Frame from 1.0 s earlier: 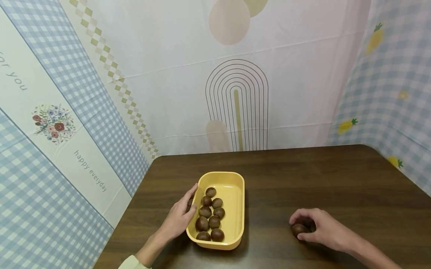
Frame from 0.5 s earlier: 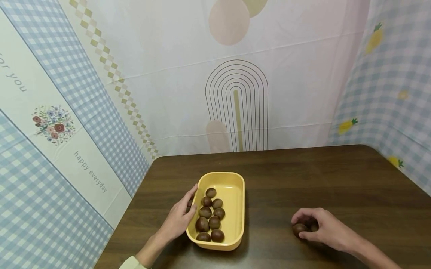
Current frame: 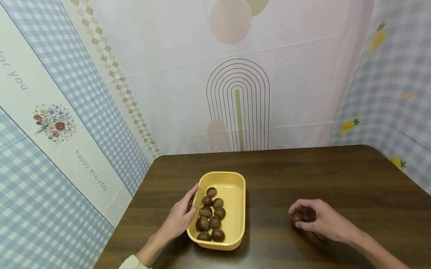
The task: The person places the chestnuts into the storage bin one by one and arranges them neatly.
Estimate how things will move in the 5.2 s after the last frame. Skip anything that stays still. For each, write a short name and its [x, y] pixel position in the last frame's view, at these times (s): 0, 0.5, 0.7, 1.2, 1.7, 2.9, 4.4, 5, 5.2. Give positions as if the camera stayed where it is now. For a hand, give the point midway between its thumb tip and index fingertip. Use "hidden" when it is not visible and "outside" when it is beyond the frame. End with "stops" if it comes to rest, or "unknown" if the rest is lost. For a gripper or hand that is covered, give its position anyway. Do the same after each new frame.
round dark brown chestnut: [296, 219] [269, 196] [256, 189] [227, 184] [218, 189] [218, 193] stops
right hand: [292, 218] [266, 196] [254, 190] [226, 184] [216, 188] [216, 189] [288, 193] [309, 223] [313, 228]

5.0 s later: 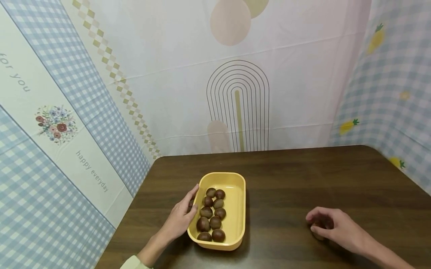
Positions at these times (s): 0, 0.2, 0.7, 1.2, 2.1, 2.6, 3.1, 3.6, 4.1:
oval brown chestnut: [319, 232] [319, 232] [323, 234] [308, 221] [252, 206] [233, 212] [225, 219] [225, 225] [232, 234]
right hand: [309, 223] [313, 228] [317, 234] [301, 220] [248, 208] [228, 214] [222, 221] [221, 227] [222, 222]

